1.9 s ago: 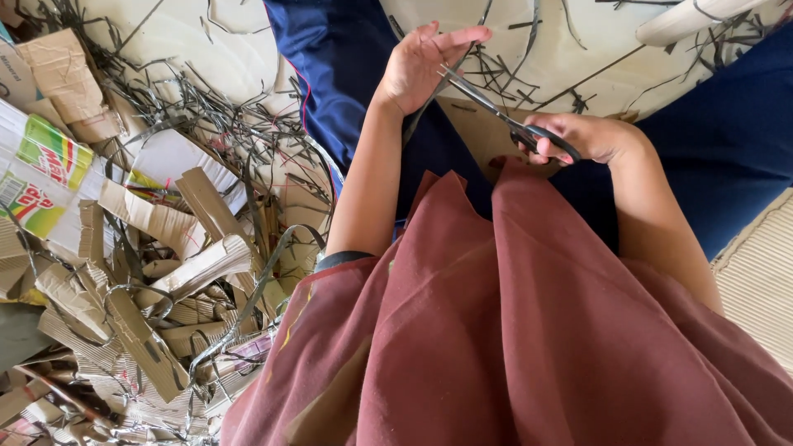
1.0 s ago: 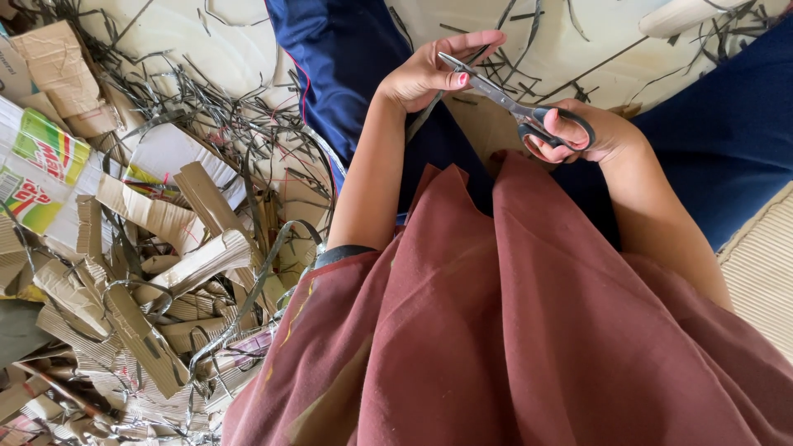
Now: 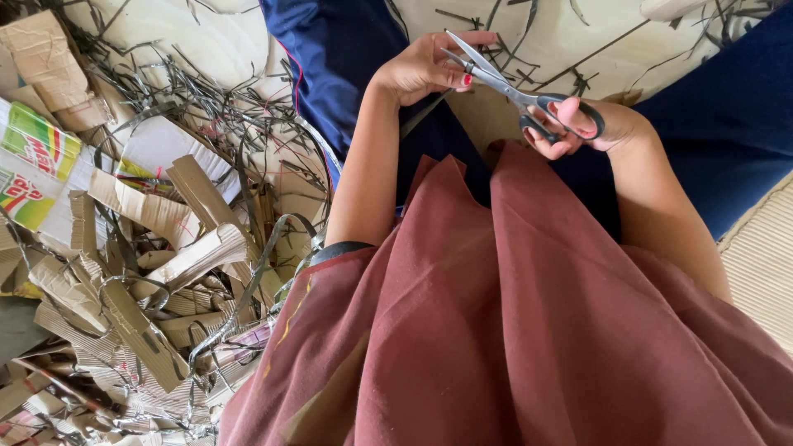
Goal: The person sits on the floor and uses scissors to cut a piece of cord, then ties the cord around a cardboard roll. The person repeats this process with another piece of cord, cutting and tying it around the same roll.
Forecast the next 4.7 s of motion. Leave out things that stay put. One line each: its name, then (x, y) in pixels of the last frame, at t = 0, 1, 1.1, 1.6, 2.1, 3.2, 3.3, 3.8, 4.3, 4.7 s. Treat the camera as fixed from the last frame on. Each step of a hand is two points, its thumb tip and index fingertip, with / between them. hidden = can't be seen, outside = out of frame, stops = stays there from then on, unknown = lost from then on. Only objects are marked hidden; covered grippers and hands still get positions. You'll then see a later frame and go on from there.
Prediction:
black-handled scissors: (520, 98) (517, 100) (522, 99) (519, 109) (529, 128) stops
gray plastic cord: (452, 84) (453, 88) (453, 91) (471, 53) (516, 32) outside outside outside outside outside
left hand: (469, 89)/(495, 41) (473, 95)/(497, 49) (469, 95)/(493, 49) (473, 48)/(484, 30) (502, 81)/(513, 63) outside outside outside outside outside
right hand: (544, 123)/(546, 127) (539, 107)/(553, 134) (548, 112)/(564, 138) (532, 133)/(550, 156) (508, 59)/(515, 62) (587, 137)/(604, 143) (634, 92)/(634, 88) outside outside outside/(664, 24)

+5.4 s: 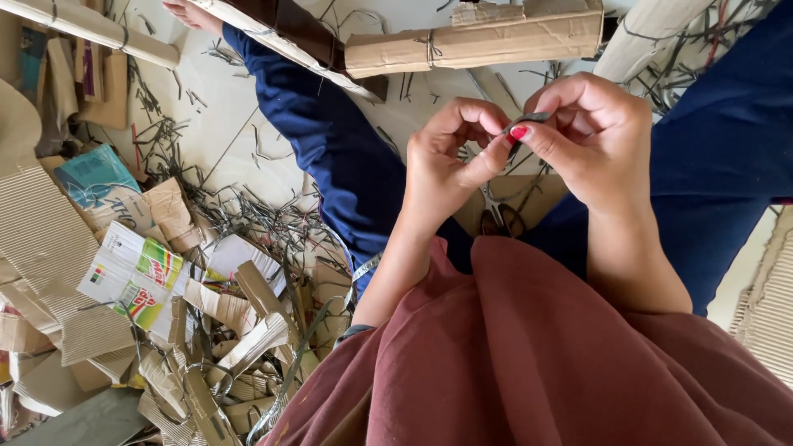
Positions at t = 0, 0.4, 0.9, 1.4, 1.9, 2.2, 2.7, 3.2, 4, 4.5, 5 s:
gray plastic cord: (519, 125) (530, 140) (517, 143) (512, 156) (518, 142) (520, 141) (518, 148) (495, 146) (462, 150) (457, 166) (361, 128)
left hand: (508, 138)/(500, 135) (522, 141)/(522, 138) (508, 141)/(509, 131) (505, 146)/(506, 141) (517, 154)/(513, 136) (515, 144)/(514, 136) (509, 145)/(510, 144) (415, 100)/(426, 99) (423, 118)/(434, 134) (376, 105)/(377, 125) (380, 122)/(369, 138)
right hand: (517, 127)/(536, 117) (514, 135)/(548, 147) (517, 135)/(547, 157) (527, 147)/(539, 142) (518, 147)/(542, 145) (523, 137)/(543, 139) (523, 142)/(528, 141) (571, 98)/(581, 98) (483, 145)/(494, 164) (528, 110)/(536, 140) (556, 108)/(566, 116)

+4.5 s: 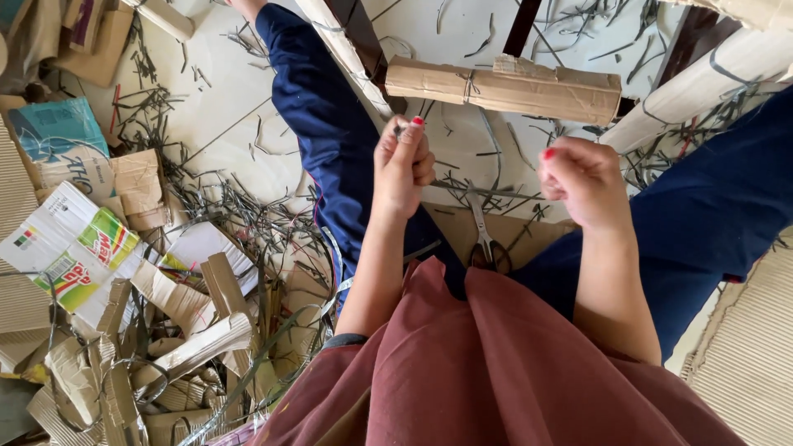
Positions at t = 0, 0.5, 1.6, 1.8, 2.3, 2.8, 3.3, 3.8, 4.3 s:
gray plastic cord: (477, 191) (395, 136) (532, 145) (530, 147) (520, 174) (549, 177) (557, 169) (507, 174) (527, 160)
left hand: (412, 118)/(408, 137) (414, 135)/(401, 147) (516, 159)/(519, 134) (531, 150)/(531, 122) (522, 141)/(524, 137) (551, 165)/(557, 159) (548, 164)/(551, 166) (481, 120)/(487, 123) (488, 187)/(491, 202)
right hand: (551, 154)/(553, 182) (564, 160)/(570, 169) (528, 147)/(532, 162) (516, 172)/(520, 183) (517, 197)/(516, 193) (562, 165)/(571, 160) (554, 164)/(565, 168) (574, 156)/(578, 158) (576, 133)/(572, 133)

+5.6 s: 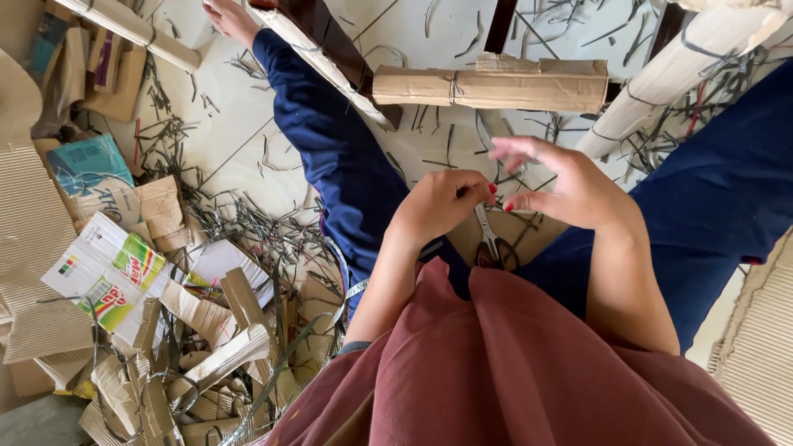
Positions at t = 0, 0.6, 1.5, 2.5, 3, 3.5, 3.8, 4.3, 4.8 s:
gray plastic cord: (486, 190) (479, 186) (473, 149) (461, 155) (475, 158) (487, 170) (490, 177) (491, 178) (490, 185)
left hand: (483, 186)/(491, 201) (458, 151)/(456, 148) (461, 146)/(442, 117) (446, 150)/(450, 130) (465, 165)/(465, 141) (491, 181)/(490, 160) (483, 177)/(490, 167) (481, 180)/(483, 178) (480, 183)/(483, 187)
right hand: (500, 209)/(497, 142) (496, 198)/(494, 197) (502, 162)/(498, 156) (498, 184)/(508, 139) (477, 185)/(498, 160) (498, 161)/(505, 163) (494, 170)/(507, 169) (498, 173)/(504, 173) (499, 175)/(503, 176)

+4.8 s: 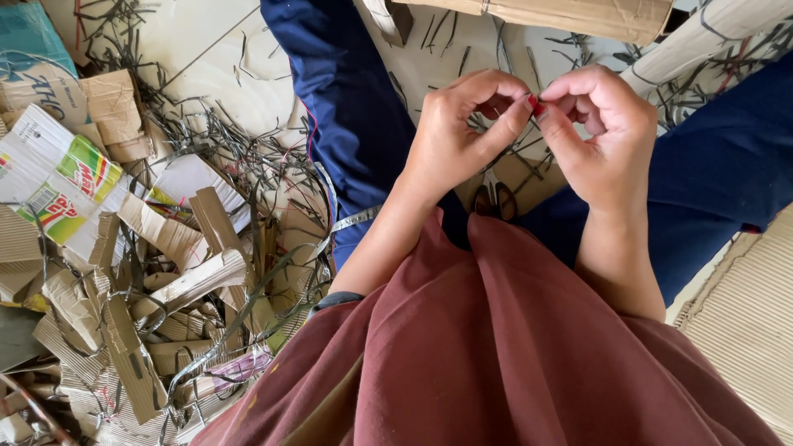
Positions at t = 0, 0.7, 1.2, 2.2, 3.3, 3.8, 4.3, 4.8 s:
gray plastic cord: (533, 109) (487, 88) (527, 104) (515, 109) (529, 100) (508, 81) (541, 86) (534, 112)
left hand: (526, 102)/(528, 109) (455, 40)/(466, 50) (497, 86)/(501, 97) (504, 80)/(507, 76) (516, 80)/(521, 85) (451, 45)/(468, 52) (523, 109)/(523, 128) (493, 86)/(501, 115)
right hand: (542, 100)/(546, 101) (575, 87)/(582, 86) (604, 72)/(586, 96) (525, 164)/(522, 146) (542, 94)/(546, 98) (540, 94)/(559, 83) (570, 70)/(577, 70) (603, 47)/(609, 65)

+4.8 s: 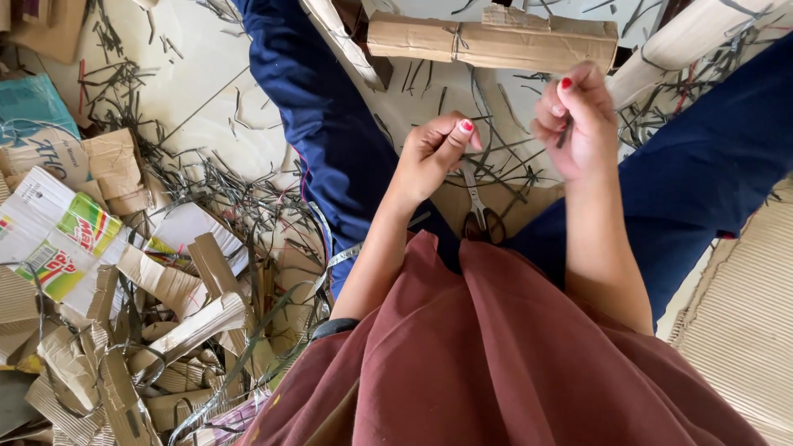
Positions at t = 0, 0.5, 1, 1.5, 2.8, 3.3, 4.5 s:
gray plastic cord: (508, 144) (594, 63) (435, 52) (401, 49) (413, 58) (397, 65) (398, 60)
left hand: (468, 124)/(478, 148) (436, 179)/(427, 184) (438, 107)/(454, 89) (398, 62)/(417, 67) (414, 77)/(424, 79) (393, 84)/(402, 72) (391, 51)/(389, 38)
right hand: (563, 83)/(570, 98) (585, 59)/(588, 71) (431, 50)/(418, 36) (410, 14)/outside (408, 18)/(417, 25) (401, 44)/(383, 36) (403, 53)/(400, 52)

